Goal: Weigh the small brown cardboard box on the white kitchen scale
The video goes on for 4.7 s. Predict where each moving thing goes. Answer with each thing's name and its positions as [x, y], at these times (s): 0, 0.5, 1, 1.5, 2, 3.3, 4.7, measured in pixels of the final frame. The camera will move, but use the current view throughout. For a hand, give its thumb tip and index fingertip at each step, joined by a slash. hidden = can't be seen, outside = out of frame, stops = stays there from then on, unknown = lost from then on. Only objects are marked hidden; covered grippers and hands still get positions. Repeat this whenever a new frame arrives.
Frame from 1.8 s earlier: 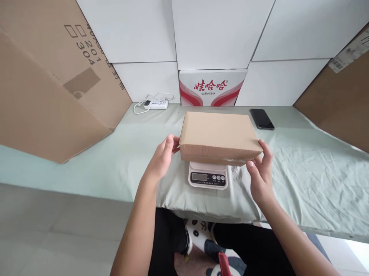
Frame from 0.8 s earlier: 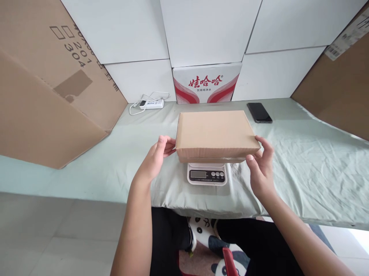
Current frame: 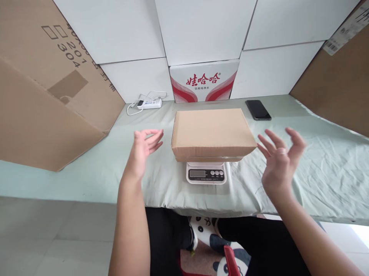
left hand: [135, 127]/[159, 135] [126, 126]/[151, 134] [131, 126]/[154, 134] [136, 126]/[158, 135] [138, 126]/[160, 135] [140, 126]/[163, 134] [147, 128]/[166, 134]
right hand: [271, 146]/[279, 132] [271, 144]/[273, 142] [263, 151]/[269, 149] [262, 151]/[268, 149] [260, 152]/[265, 150] [257, 151]/[263, 151] [256, 151]/[260, 151]

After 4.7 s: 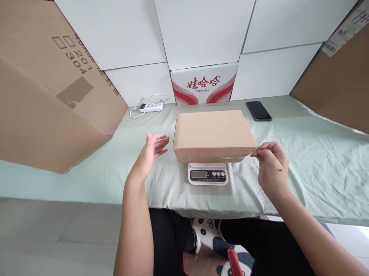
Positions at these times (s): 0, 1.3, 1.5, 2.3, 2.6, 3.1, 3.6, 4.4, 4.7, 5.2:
small brown cardboard box: [214, 136] [213, 127] [215, 107] [206, 116] [207, 117] [211, 116] [216, 133] [215, 136] stops
left hand: [150, 130]/[168, 136] [164, 129]/[180, 136] [164, 121]/[184, 118] [177, 121]/[186, 119] [177, 122]/[187, 121] [168, 124]/[179, 128] [163, 146]/[175, 153] [163, 146]/[176, 152] [162, 146]/[175, 152] [156, 146]/[172, 147]
right hand: [257, 152]/[261, 151] [254, 139]/[245, 129] [248, 130]/[253, 109] [224, 121]/[229, 110] [228, 122]/[233, 111] [230, 129]/[246, 106] [239, 152]/[253, 129] [238, 154]/[249, 133] [238, 154]/[249, 133] [244, 151]/[257, 130]

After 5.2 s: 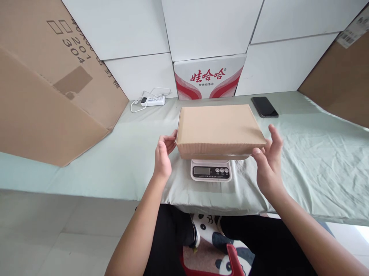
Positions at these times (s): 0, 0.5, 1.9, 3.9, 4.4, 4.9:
small brown cardboard box: [220, 132] [220, 132] [220, 132] [209, 112] [210, 108] [215, 124]
left hand: [158, 140]/[175, 142] [157, 138]/[172, 140] [163, 139]/[179, 142] [172, 118]/[179, 120] [175, 118]/[185, 121] [162, 132]/[171, 143]
right hand: [251, 147]/[266, 126] [257, 145]/[267, 125] [255, 143]/[260, 126] [231, 120]/[238, 107] [233, 120]/[242, 102] [252, 144]/[257, 122]

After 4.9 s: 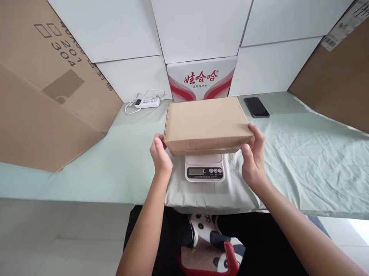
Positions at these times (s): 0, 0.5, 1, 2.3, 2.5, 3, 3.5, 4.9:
small brown cardboard box: [208, 126] [210, 132] [209, 133] [208, 133] [208, 133] [209, 133] [212, 122] [202, 113]
left hand: [155, 135]/[165, 146] [157, 135]/[166, 149] [157, 134]/[165, 148] [142, 134]/[162, 141] [144, 132]/[162, 140] [167, 131]/[169, 141] [160, 132]/[172, 128] [166, 120]/[179, 113]
right hand: [242, 145]/[247, 123] [244, 150]/[246, 130] [240, 153]/[243, 133] [257, 145]/[257, 126] [256, 145]/[254, 127] [250, 147]/[248, 127] [243, 144]/[253, 117] [217, 125]/[227, 106]

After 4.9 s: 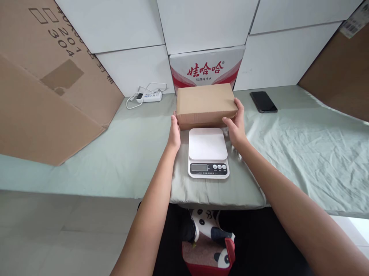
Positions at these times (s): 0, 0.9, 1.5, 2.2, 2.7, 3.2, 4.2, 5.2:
small brown cardboard box: [206, 107] [207, 108] [205, 99] [212, 120] [213, 126] stops
left hand: [169, 113]/[182, 107] [172, 116]/[183, 115] [166, 111]/[182, 109] [153, 131]/[169, 134] [162, 137]/[174, 141] [162, 138]/[173, 140] [160, 136]/[173, 137] [160, 137]/[172, 135]
right hand: [222, 119]/[233, 99] [222, 121]/[237, 99] [220, 121]/[239, 92] [230, 153]/[259, 117] [229, 155]/[251, 127] [231, 153]/[252, 129] [244, 146]/[250, 126] [248, 145]/[253, 124]

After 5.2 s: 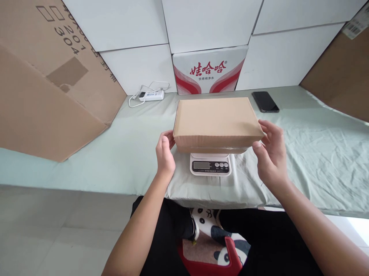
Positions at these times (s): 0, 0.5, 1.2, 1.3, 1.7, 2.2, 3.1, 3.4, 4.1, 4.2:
small brown cardboard box: [217, 125] [217, 125] [211, 96] [210, 100] [209, 105] [208, 106] [223, 112] [220, 121] [222, 124] [222, 124]
left hand: [163, 134]/[175, 133] [166, 135]/[182, 131] [173, 106]/[183, 102] [175, 108]/[185, 105] [177, 110]/[186, 107] [172, 109]/[182, 107] [166, 116]/[188, 117] [172, 117]/[187, 125] [180, 125]/[183, 137] [180, 125]/[183, 137]
right hand: [251, 142]/[256, 122] [250, 140]/[250, 121] [236, 108]/[242, 90] [232, 109]/[238, 93] [229, 111]/[234, 99] [232, 116]/[239, 103] [249, 139]/[271, 110] [246, 148]/[265, 121] [248, 147]/[262, 123] [247, 147]/[261, 124]

